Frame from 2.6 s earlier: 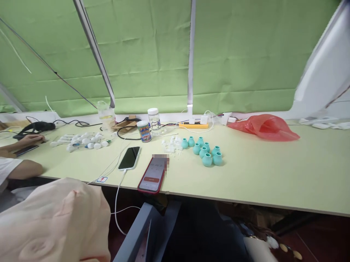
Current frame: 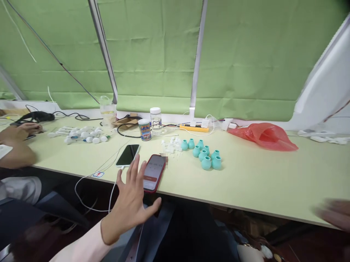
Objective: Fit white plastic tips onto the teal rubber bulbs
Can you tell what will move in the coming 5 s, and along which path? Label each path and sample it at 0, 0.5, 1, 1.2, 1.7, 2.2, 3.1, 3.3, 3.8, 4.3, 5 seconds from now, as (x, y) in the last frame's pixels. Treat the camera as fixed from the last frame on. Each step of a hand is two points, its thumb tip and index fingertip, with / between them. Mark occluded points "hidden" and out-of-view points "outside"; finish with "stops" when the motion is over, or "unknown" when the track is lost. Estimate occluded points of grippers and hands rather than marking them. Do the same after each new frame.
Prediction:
red-cased smartphone: (154, 172) (154, 173) (152, 156) (152, 152) (150, 155) stops
teal rubber bulb: (202, 156) (202, 156) (203, 154) (203, 153) (203, 147) (204, 150) stops
teal rubber bulb: (206, 163) (206, 162) (208, 160) (208, 159) (209, 152) stops
teal rubber bulb: (217, 163) (216, 162) (213, 161) (214, 159) (214, 153) (218, 149) (216, 152) (216, 152) (219, 154) stops
teal rubber bulb: (216, 154) (214, 154) (214, 151) (213, 150) (213, 145) (222, 144) (230, 147) (230, 147) (216, 146) stops
left hand: (157, 194)/(145, 164) (156, 185)/(148, 162) (156, 166)/(142, 148) (162, 158)/(152, 144) (196, 145)/(195, 140) (199, 149)/(198, 142) (180, 156)/(180, 152) (180, 156)/(182, 154) (192, 157)/(193, 155) (196, 155)/(195, 152) (177, 152)/(180, 145)

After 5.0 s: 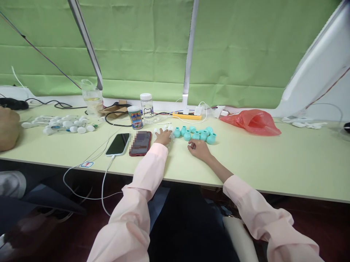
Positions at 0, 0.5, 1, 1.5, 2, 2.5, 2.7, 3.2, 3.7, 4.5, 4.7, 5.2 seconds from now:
white plastic tip: hidden hidden (182, 136) (185, 144) (185, 145) (185, 145) (186, 145) (186, 146) (186, 145) stops
left hand: (170, 138)/(172, 132) (170, 140)/(172, 136) (184, 137)/(183, 135) (189, 140)/(186, 144) (189, 140)/(184, 143) (189, 140)/(184, 143) (189, 140)/(185, 143) (189, 144)/(187, 143) (189, 144)/(189, 144) (191, 143)/(186, 144) (191, 142)/(187, 143) (190, 140)/(185, 141)

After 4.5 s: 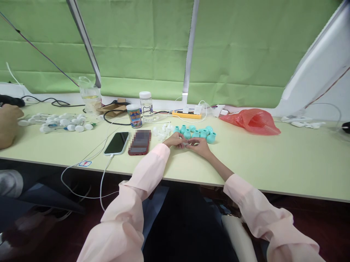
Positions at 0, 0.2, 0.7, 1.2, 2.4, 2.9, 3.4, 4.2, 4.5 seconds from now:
teal rubber bulb: (196, 134) (196, 134) (196, 134) (196, 136) (196, 139) (196, 141) stops
white plastic tip: (185, 144) (185, 144) (184, 142) (183, 142) (188, 136) (189, 137) (189, 138) (189, 141) (188, 141)
left hand: (191, 142)/(186, 143) (191, 141)/(186, 142) (190, 139)/(185, 140) (190, 142)/(185, 140) (190, 140)/(190, 135) (190, 137)/(188, 138) (190, 140)/(189, 138) (189, 143)/(190, 140) (190, 143)/(190, 143)
right hand: (186, 146)/(187, 143) (187, 145)/(188, 143) (189, 142)/(190, 140) (192, 140)/(198, 131) (193, 141)/(193, 135) (193, 143)/(191, 137) (191, 143)/(190, 139) (190, 146)/(192, 145) (189, 147)/(191, 145)

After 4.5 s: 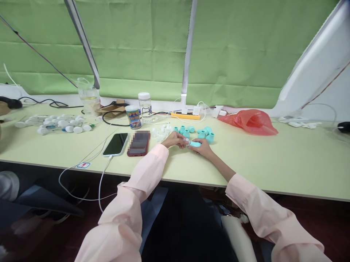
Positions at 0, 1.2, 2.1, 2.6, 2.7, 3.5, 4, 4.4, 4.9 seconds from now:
white plastic tip: (188, 142) (187, 143) (190, 136) (195, 135) stops
left hand: (190, 144)/(189, 143) (190, 145)/(185, 147) (183, 130)/(182, 133) (167, 132)/(166, 129) (168, 135)/(167, 130) (169, 132)/(170, 129) (170, 134)/(174, 126) (169, 129)/(172, 123) (167, 126)/(169, 124)
right hand: (188, 147)/(190, 145) (192, 146)/(190, 145) (190, 141)/(192, 142) (194, 137)/(195, 142) stops

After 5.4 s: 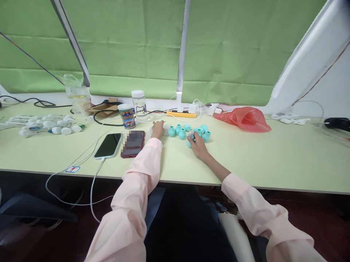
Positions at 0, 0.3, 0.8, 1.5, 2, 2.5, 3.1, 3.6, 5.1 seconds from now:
teal rubber bulb: (190, 143) (190, 142) (190, 143) (193, 141) (191, 142) (191, 143) (192, 144) (193, 141) (220, 137)
white plastic tip: (191, 135) (191, 134) (191, 135) (189, 136) (186, 139) (186, 141) (186, 141) (188, 137) (222, 131)
translucent plastic cap: hidden hidden hidden (184, 136) (183, 137) (183, 140) (183, 140) (186, 135) (222, 127)
left hand: (160, 128)/(164, 122) (160, 127)/(161, 123) (159, 124)/(162, 120) (185, 135)/(186, 133) (184, 137)/(184, 135) (184, 141)/(183, 139) (186, 138)/(184, 138) (187, 134)/(186, 134) (169, 140)/(170, 138)
right hand: (190, 137)/(191, 139) (190, 137)/(192, 139) (190, 137)/(191, 139) (190, 140)/(188, 134) (187, 141)/(185, 135) (186, 144)/(183, 138) (186, 143)/(184, 137) (187, 139)/(186, 134) (218, 134)/(221, 129)

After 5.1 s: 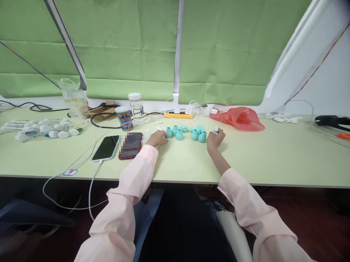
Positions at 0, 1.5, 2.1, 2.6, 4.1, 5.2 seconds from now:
left hand: (166, 140)/(167, 139) (179, 144)/(180, 144) (154, 138)/(155, 134) (153, 138)/(157, 134) (175, 148)/(177, 143) (175, 148)/(177, 144)
right hand: (213, 133)/(216, 129) (180, 144)/(177, 141) (182, 141)/(179, 140) (183, 141)/(180, 141) (181, 145)/(178, 143) (179, 148)/(178, 145)

